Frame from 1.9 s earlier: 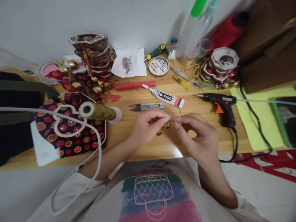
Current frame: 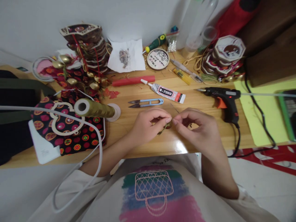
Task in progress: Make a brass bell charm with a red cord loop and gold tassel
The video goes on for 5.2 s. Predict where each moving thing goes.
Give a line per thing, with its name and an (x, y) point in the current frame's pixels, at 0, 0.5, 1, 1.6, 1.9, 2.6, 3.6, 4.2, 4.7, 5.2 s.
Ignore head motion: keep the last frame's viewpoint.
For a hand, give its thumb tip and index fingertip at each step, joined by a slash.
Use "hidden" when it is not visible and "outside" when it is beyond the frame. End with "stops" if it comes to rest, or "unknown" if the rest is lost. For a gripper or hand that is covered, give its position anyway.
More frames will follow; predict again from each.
brass bell charm with gold tassel threads: (167, 125) (168, 125) (170, 123) (168, 123) (167, 124) (165, 121) (163, 118) stops
thin metal needle: (176, 110) (175, 108) (173, 110) (172, 109) (173, 108) (182, 111) (173, 120) (172, 119) (172, 119) (170, 117)
left hand: (171, 119)/(173, 122) (172, 120)/(174, 121) (172, 122)/(175, 119) (170, 119)/(174, 118) (171, 119)/(173, 118) (168, 115)/(170, 116) (163, 111)/(168, 113) stops
right hand: (174, 121)/(175, 124) (175, 119)/(176, 121) (176, 116)/(176, 120) (174, 116)/(174, 119) (173, 116)/(173, 119) (182, 121)/(175, 117) (178, 130)/(173, 120) (177, 130)/(173, 121) (175, 129)/(173, 120) (172, 126)/(171, 116)

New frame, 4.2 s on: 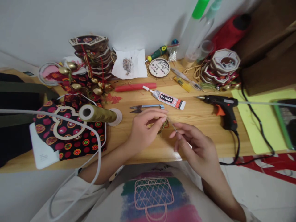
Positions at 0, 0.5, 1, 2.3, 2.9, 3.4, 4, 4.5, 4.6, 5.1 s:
right hand: (178, 137)/(174, 127) (176, 135)/(174, 126) (173, 132)/(173, 123) (172, 132)/(172, 124) (172, 132)/(172, 125) (175, 131)/(174, 126) (177, 131)/(174, 126) (178, 131)/(174, 126) (178, 131)/(174, 126) (179, 127)/(175, 125)

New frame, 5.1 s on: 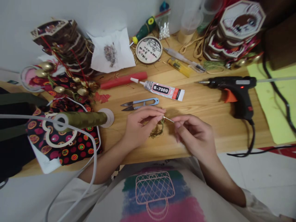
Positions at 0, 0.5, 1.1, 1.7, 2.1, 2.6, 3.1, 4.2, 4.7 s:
left hand: (162, 117)/(167, 118) (162, 118)/(167, 120) (164, 122)/(170, 123) (164, 123)/(170, 125) (164, 122)/(170, 123) (163, 120)/(168, 121) (162, 119)/(168, 120) (162, 119)/(169, 120) (165, 122)/(166, 122)

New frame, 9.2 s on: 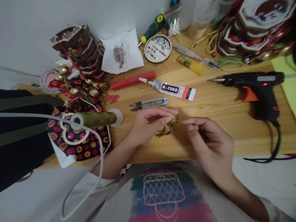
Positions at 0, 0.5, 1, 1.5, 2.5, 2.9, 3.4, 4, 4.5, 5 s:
brass bell charm with gold tassel threads: (170, 124) (170, 124) (170, 122) (169, 118) (169, 119) (168, 119) (169, 119) (167, 119) (164, 123) (160, 134)
thin metal needle: (180, 121) (180, 121) (181, 120) (178, 119) (176, 119) (176, 117) (176, 117) (175, 115) (173, 116) hidden
left hand: (175, 119)/(177, 120) (175, 119)/(177, 119) (173, 117)/(176, 118) (169, 114)/(172, 115) (169, 113)/(171, 115) (168, 113)/(171, 115) (169, 113)/(171, 114) (169, 113)/(171, 114) (170, 113)/(171, 114) (174, 119)/(170, 119)
right hand: (188, 126)/(184, 125) (189, 126)/(184, 125) (187, 125)/(184, 122) (182, 127)/(178, 121) (180, 126)/(177, 122) (183, 124)/(179, 121) (183, 124)/(179, 120) (183, 124)/(180, 121) (172, 120)/(173, 115) (164, 123)/(166, 119)

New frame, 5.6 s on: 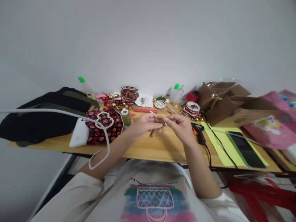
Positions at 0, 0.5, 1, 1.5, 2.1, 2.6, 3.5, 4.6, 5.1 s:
brass bell charm with gold tassel threads: (157, 130) (158, 128) (160, 132) (162, 130) (164, 132) stops
left hand: (164, 127)/(164, 120) (165, 123)/(165, 126) (163, 131)/(164, 131) (163, 127)/(165, 130) (165, 134)/(170, 134) (166, 131)/(170, 132) (165, 131)/(167, 133) (165, 132)/(167, 135) (167, 130)/(170, 133)
right hand: (163, 119)/(165, 124) (164, 117)/(166, 123) (163, 124)/(165, 130) (167, 121)/(170, 129) (169, 122)/(170, 130) (171, 123)/(172, 130) (175, 131)/(173, 136) (171, 131)/(168, 128) (172, 131)/(170, 128)

